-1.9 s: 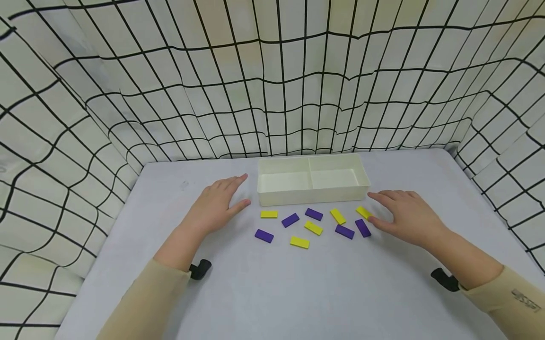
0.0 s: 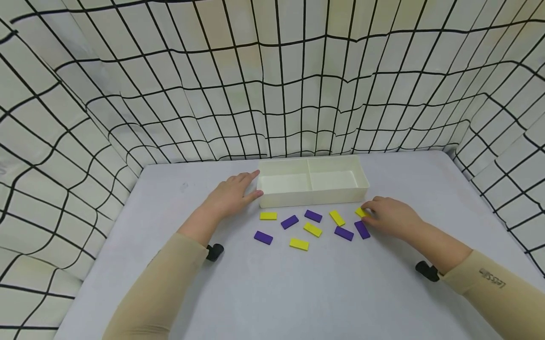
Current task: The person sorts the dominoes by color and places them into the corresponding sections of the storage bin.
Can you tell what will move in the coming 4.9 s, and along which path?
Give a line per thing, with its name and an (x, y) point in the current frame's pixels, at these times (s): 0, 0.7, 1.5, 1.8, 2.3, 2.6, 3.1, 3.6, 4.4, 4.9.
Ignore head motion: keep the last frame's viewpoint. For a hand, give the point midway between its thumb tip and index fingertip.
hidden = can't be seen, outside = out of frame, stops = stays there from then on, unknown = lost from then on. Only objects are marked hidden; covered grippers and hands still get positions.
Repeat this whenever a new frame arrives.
yellow domino: (361, 213) (365, 214) (371, 210) (374, 207) (367, 199) (362, 196) (344, 186) (322, 180) (289, 180) (276, 182)
right hand: (352, 216) (355, 216) (361, 212) (363, 209) (356, 202) (350, 196) (333, 188) (310, 182) (279, 181) (267, 183)

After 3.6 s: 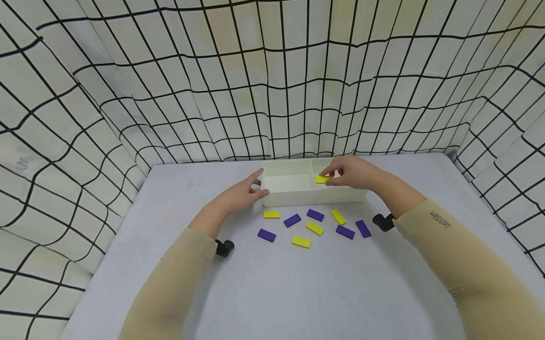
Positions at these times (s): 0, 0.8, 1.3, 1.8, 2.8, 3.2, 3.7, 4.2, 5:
yellow domino: (324, 179) (292, 179) (280, 181) (276, 187) stops
right hand: (312, 181) (282, 180) (271, 183) (267, 188) (267, 184) (270, 181) (291, 184) (314, 197) (327, 216)

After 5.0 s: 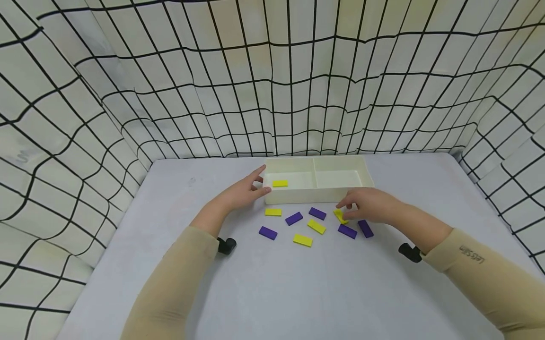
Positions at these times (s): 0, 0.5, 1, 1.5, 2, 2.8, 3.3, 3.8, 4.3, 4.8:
yellow domino: (341, 216) (339, 214) (338, 214) (341, 213) (347, 204) (335, 184) (316, 175) (303, 176) (298, 182) (298, 184)
right hand: (329, 215) (326, 218) (326, 216) (328, 216) (335, 207) (323, 186) (304, 176) (292, 177) (288, 182) (289, 184)

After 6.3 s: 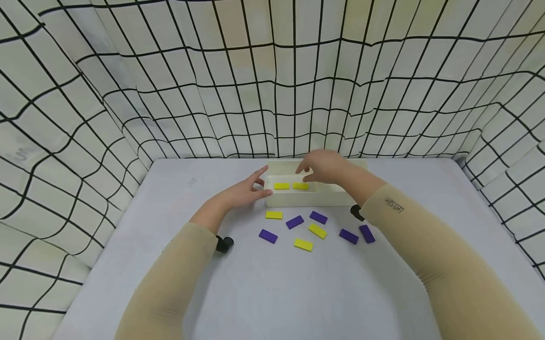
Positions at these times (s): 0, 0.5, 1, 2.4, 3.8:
yellow domino: (318, 230) (318, 230) (318, 230) (316, 229) (320, 208)
right hand: (290, 179) (308, 190) (318, 208) (303, 234) (307, 211)

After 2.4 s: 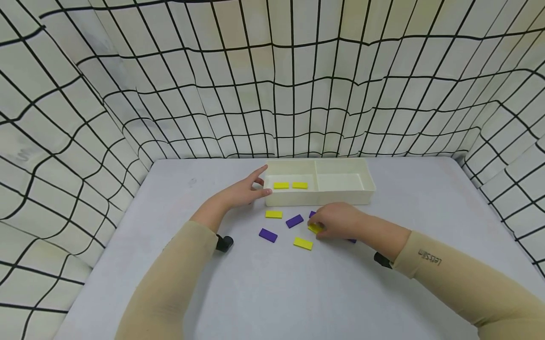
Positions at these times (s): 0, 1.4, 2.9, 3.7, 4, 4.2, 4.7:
yellow domino: (315, 229) (319, 207) (297, 177) stops
right hand: (303, 233) (306, 211) (287, 180) stops

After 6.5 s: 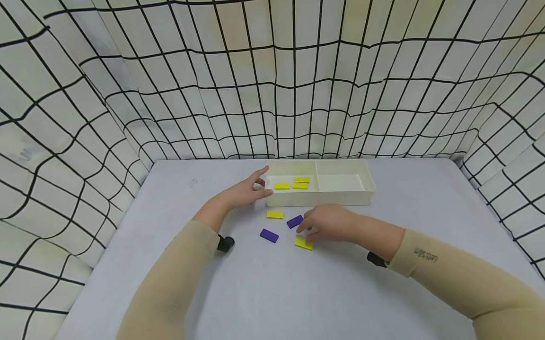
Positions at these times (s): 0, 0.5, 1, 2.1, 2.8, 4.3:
yellow domino: (304, 244) (300, 244) (302, 243) (307, 207) (300, 181) (283, 180)
right hand: (291, 239) (290, 246) (289, 246) (294, 211) (286, 184) (272, 182)

